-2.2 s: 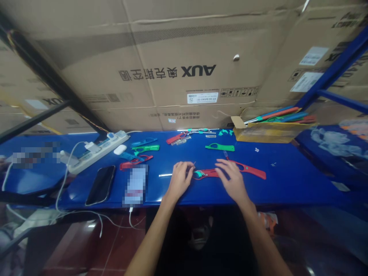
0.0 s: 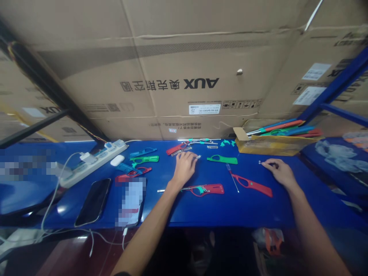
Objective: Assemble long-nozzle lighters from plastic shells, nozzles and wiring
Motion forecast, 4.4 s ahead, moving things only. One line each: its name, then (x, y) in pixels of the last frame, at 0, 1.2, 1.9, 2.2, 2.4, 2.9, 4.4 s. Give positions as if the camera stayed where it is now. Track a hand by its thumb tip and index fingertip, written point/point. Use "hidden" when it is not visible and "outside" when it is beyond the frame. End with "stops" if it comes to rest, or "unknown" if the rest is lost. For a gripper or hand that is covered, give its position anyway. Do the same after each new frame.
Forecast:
small clear lighter fuel tank: (197, 156) (199, 158) (203, 162) (203, 163) (203, 163) (203, 163) (204, 159)
left hand: (196, 159)/(198, 158) (200, 161)/(202, 159) (202, 161)/(204, 166) (201, 161)/(203, 166) (202, 162)/(204, 166) (202, 162)/(205, 166) (202, 161)/(203, 162)
right hand: (260, 162)/(263, 164) (234, 151)/(235, 152) (206, 162)/(207, 164) (206, 163)/(207, 164) (206, 164)/(207, 165) (206, 165)/(207, 166) (207, 162)/(201, 158)

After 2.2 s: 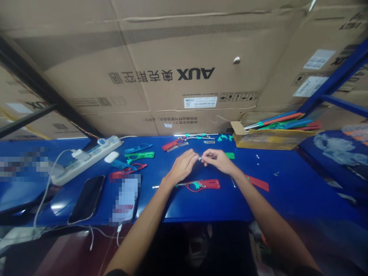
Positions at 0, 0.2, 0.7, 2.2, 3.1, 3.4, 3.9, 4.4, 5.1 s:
small clear lighter fuel tank: (199, 159) (199, 158) (199, 159) (200, 154) (210, 163) (214, 181) (208, 184) stops
left hand: (197, 156)/(200, 161) (198, 157)/(200, 161) (197, 157)/(201, 161) (198, 156)/(199, 157) (199, 173)/(200, 173) (202, 181)/(200, 183) (197, 179)/(199, 181) (199, 184)/(202, 186) (200, 184)/(202, 187)
right hand: (201, 158)/(203, 159) (201, 159)/(203, 160) (201, 160)/(203, 162) (203, 157)/(197, 153) (207, 164)/(203, 161) (212, 184)/(211, 180) (208, 187)/(204, 185) stops

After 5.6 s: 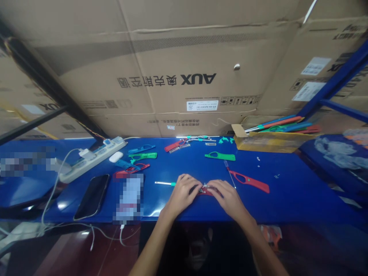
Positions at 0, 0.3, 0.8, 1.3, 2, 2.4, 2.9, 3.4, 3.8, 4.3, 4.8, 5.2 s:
left hand: (201, 186)/(203, 188) (201, 186)/(203, 188) (202, 187)/(204, 189) (202, 188)/(204, 190) (202, 188)/(204, 185) (194, 195)/(195, 183) (196, 195)/(196, 184) (195, 195)/(196, 186) (195, 195)/(195, 187) (196, 195)/(195, 187) (196, 196)/(195, 183) (194, 193)/(192, 185)

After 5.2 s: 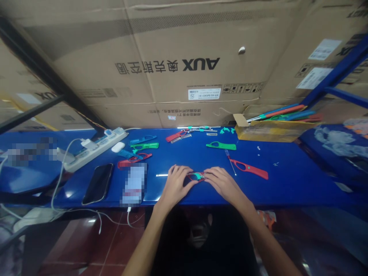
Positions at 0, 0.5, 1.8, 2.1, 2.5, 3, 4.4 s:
red lighter shell half: (250, 169) (250, 169) (250, 169) (250, 169) (250, 171) (250, 171) (210, 178)
left hand: (196, 180)/(193, 172) (190, 177)/(193, 175) (186, 174)/(188, 171) (186, 174)/(187, 169) (187, 174)/(188, 169) (188, 174)/(190, 173) (195, 175)/(198, 170)
right hand: (206, 180)/(202, 176) (206, 180)/(200, 175) (239, 164)/(232, 156) (241, 166)/(239, 157) (250, 172)/(250, 168) (250, 174)/(250, 167) (215, 182)/(211, 179)

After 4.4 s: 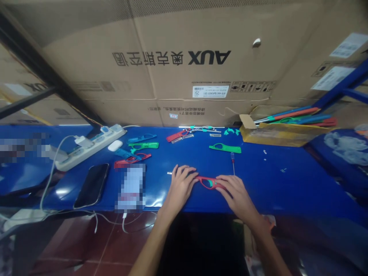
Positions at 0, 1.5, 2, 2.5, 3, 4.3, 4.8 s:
red lighter body with metal nozzle and green trigger: (206, 183) (207, 183) (207, 182) (209, 185) (230, 185) (270, 226) (224, 189)
red lighter shell half: (213, 183) (214, 185) (214, 184) (216, 190) (237, 195) (272, 249) (229, 210)
left hand: (197, 179)/(200, 174) (198, 179)/(201, 178) (197, 179)/(200, 177) (199, 184)/(206, 178) (231, 183)/(239, 180) (282, 224)/(282, 237) (224, 177)/(236, 182)
right hand: (218, 187)/(214, 184) (220, 186)/(213, 182) (218, 187)/(212, 179) (224, 195)/(220, 186) (236, 203)/(229, 190) (277, 201)/(253, 209) (289, 168)/(283, 165)

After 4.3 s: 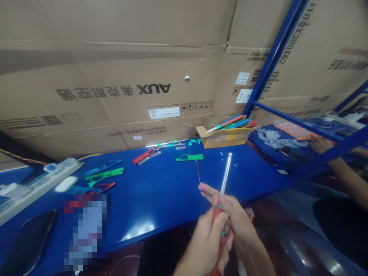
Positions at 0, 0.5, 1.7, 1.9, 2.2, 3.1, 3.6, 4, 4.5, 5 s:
red lighter body with metal nozzle and green trigger: (219, 219) (187, 199) (164, 185) (161, 186) (164, 183) (162, 185) (159, 184) (156, 186) (154, 189) (167, 185)
red lighter shell half: (219, 238) (191, 217) (170, 197) (166, 196) (170, 194) (169, 194) (166, 193) (164, 195) (162, 197) (175, 193)
left hand: (226, 213)/(231, 224) (185, 187)/(198, 188) (167, 183)/(168, 181) (163, 183)/(166, 182) (167, 183)/(169, 182) (165, 186)/(168, 181) (163, 186)/(165, 182) (159, 187)/(162, 185) (150, 189)/(161, 189) (168, 185)/(163, 179)
right hand: (218, 195)/(208, 208) (237, 164)/(235, 162) (184, 195)/(181, 197) (180, 197)/(178, 201) (178, 200)/(177, 205) (178, 201)/(176, 203) (176, 201)/(173, 204) (176, 203)/(169, 202) (171, 208)/(167, 203) (182, 204)/(181, 198)

